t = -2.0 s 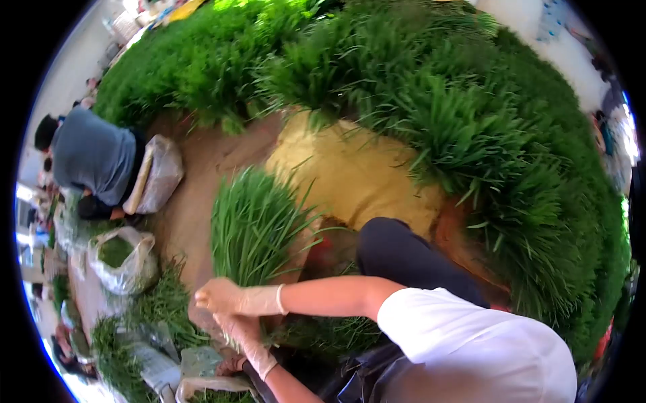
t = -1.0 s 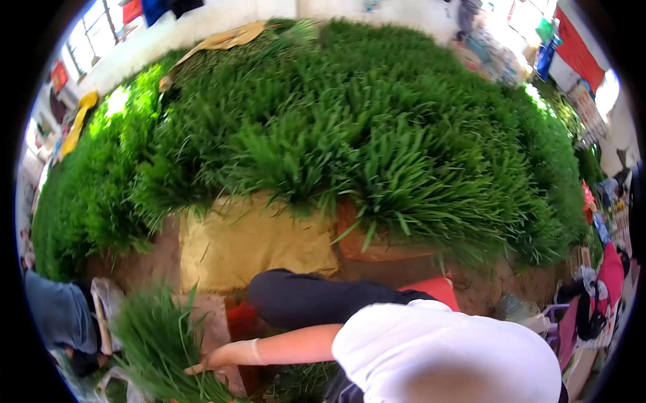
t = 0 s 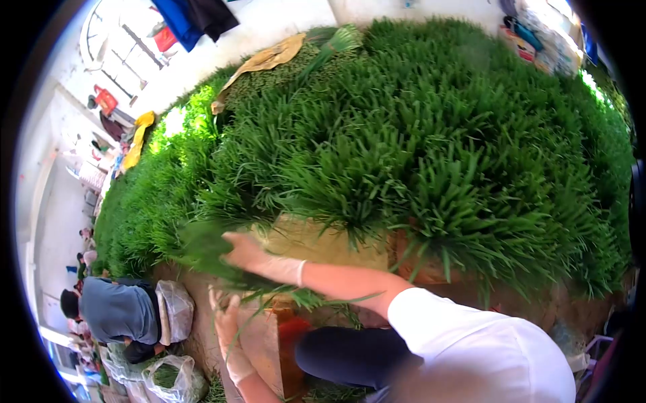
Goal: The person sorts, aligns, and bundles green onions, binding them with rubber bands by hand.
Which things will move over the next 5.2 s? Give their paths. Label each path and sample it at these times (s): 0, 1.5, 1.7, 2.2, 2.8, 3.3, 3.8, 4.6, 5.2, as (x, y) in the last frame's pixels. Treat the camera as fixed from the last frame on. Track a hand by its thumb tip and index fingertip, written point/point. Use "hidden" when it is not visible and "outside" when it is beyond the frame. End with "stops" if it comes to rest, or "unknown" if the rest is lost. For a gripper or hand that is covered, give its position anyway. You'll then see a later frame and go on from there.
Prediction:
red tie strip: hidden hidden hidden hidden hidden hidden (292, 332) (292, 327) (202, 356)
left hand: (237, 300)/(214, 288) (273, 384)/(272, 383) (280, 391)/(280, 390) (239, 366)/(238, 375) (249, 384)/(249, 385) (271, 376)/(256, 374) (267, 362)/(254, 362) (267, 364)/(250, 362) outside
right hand: (218, 256)/(223, 237) (306, 341)/(305, 337) (305, 349)/(305, 347) (255, 244)/(253, 237) (244, 223)/(241, 216) (226, 227)/(229, 225) (302, 339)/(302, 337) (300, 326)/(301, 324) (221, 366)/(223, 364)

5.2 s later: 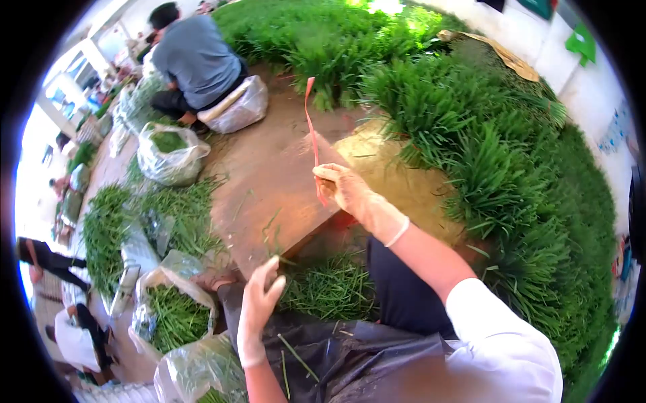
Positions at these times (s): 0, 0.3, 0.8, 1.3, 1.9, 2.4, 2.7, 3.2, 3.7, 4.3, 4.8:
red tie strip: (314, 141) (278, 190) (261, 223) stops
left hand: (281, 281)/(273, 260) (255, 396)/(242, 382) outside outside outside outside outside outside outside outside outside
right hand: (317, 168)/(319, 169) (273, 202)/(273, 203) (195, 326)/(193, 317) outside outside outside/(216, 399) outside outside outside outside outside

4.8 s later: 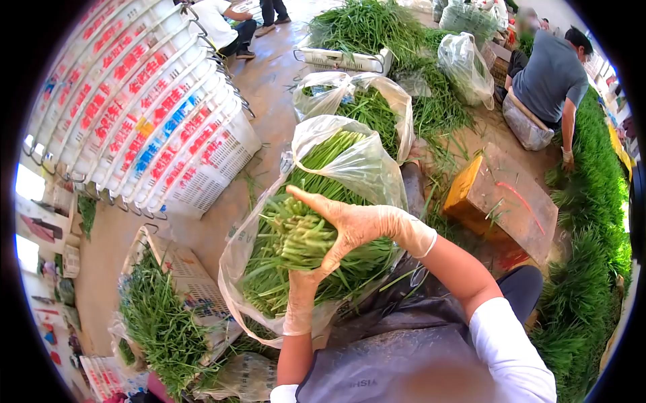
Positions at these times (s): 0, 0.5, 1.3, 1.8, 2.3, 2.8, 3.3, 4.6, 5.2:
loose bunch of green onions: (308, 240) (315, 235) (470, 91) (574, 232) (523, 224) (567, 204) (567, 217) (496, 256) (412, 269)
left hand: (334, 261)/(301, 228) (320, 231)/(319, 211) (354, 236)/(345, 213) (432, 301)/(398, 185) (524, 213)/(516, 197) (551, 187)/(559, 193) (546, 200)/(557, 203) (459, 308)/(459, 298) (375, 324)/(373, 304)
right hand: (328, 276)/(292, 195) (304, 245)/(292, 205) unknown

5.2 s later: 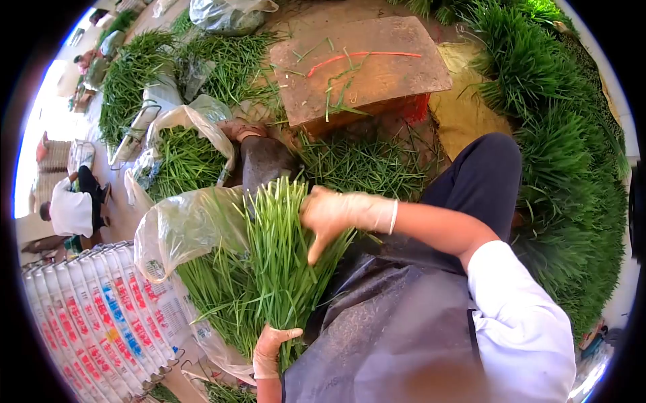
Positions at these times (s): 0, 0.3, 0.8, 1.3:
left hand: (301, 333)/(295, 310) (293, 336)/(291, 312) (288, 338)/(293, 325) (293, 336)/(293, 319)
right hand: (317, 259)/(315, 220) (293, 210)/(297, 214) (307, 267)/(282, 248) (285, 173)/(287, 183)

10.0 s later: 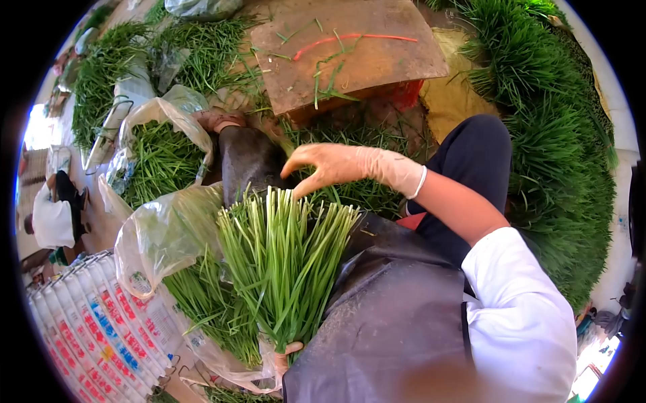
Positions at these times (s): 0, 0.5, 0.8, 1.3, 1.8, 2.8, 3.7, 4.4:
loose bunch of green onions: hidden hidden (280, 275) (283, 270) (290, 273) (274, 232) (279, 258) (279, 267)
right hand: (302, 196)/(293, 164) (303, 167)/(305, 156) (312, 253)/(306, 233) (305, 225)/(310, 227) (275, 220)/(287, 206) (352, 130)/(349, 143) (346, 159)/(337, 137) (324, 117)/(322, 118)

